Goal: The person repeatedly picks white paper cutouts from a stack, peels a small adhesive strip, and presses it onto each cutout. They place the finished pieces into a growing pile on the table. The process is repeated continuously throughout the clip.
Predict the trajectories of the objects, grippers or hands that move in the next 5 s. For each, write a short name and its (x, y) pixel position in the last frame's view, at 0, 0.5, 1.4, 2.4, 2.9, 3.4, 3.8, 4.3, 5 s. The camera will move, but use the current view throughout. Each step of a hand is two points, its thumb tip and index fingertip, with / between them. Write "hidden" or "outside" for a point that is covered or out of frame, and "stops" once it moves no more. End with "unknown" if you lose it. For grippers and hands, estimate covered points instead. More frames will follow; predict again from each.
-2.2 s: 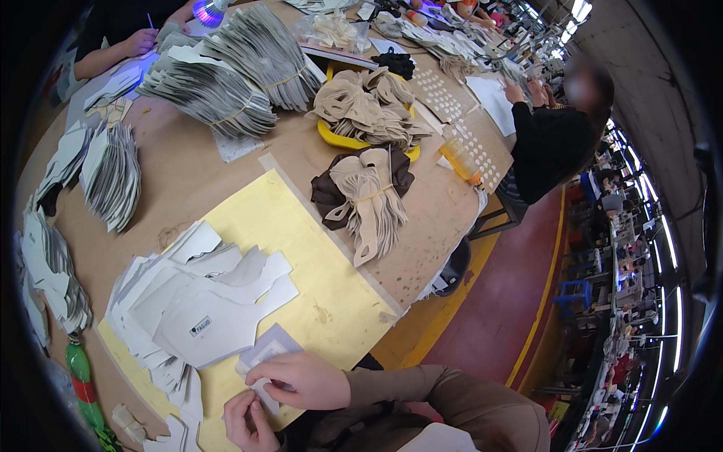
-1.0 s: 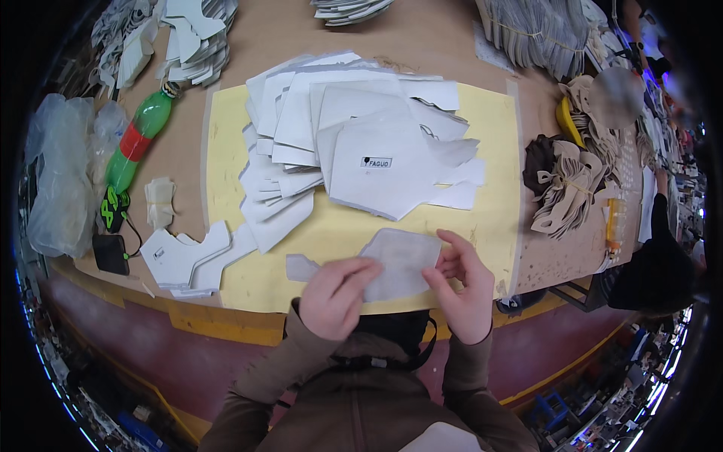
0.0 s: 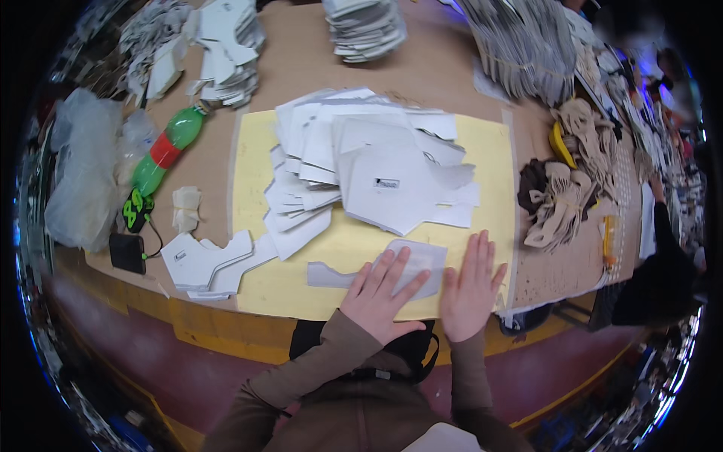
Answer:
white FAGUO cutout with gray back: (411, 267) (315, 346) (176, 251) stops
white FAGUO cutout: (386, 189) (386, 189) (386, 189) (391, 267) (390, 261) stops
left hand: (418, 320)/(416, 266) (316, 338)/(305, 319) unknown
right hand: (446, 271)/(469, 238) (479, 259)/(496, 233) (435, 255)/(436, 237) (439, 277)/(443, 257) (402, 299)/(397, 270) (406, 295)/(400, 268) (423, 277)/(422, 254) (407, 289)/(409, 264) (385, 278)/(387, 256)

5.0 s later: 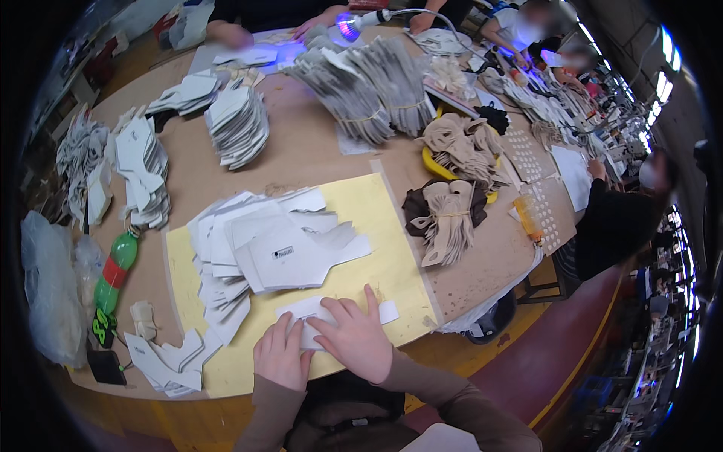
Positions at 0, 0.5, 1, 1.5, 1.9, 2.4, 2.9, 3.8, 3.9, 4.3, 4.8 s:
white FAGUO cutout: (285, 258) (285, 258) (286, 269) (316, 305) (328, 310) (318, 333) (316, 340) (323, 354) (326, 355) (325, 345) (388, 291)
left hand: (309, 355)/(298, 322) (311, 354)/(298, 323) (306, 353)/(292, 322) (297, 349)/(257, 305) (295, 333)/(294, 313) (302, 342)/(307, 334) (304, 346)/(309, 344) (313, 359)/(315, 347) (315, 361)/(316, 348) (310, 351)/(312, 342) (293, 339)/(271, 313)
right hand: (319, 339)/(313, 320) (316, 298)/(317, 263) (317, 278)/(320, 259) (346, 303)/(351, 299) (367, 319)/(373, 300) (361, 331)/(360, 309) (361, 339)/(360, 319) (366, 347)/(363, 326) (367, 347)/(364, 325) (365, 344)/(361, 325) (422, 297)/(423, 281)

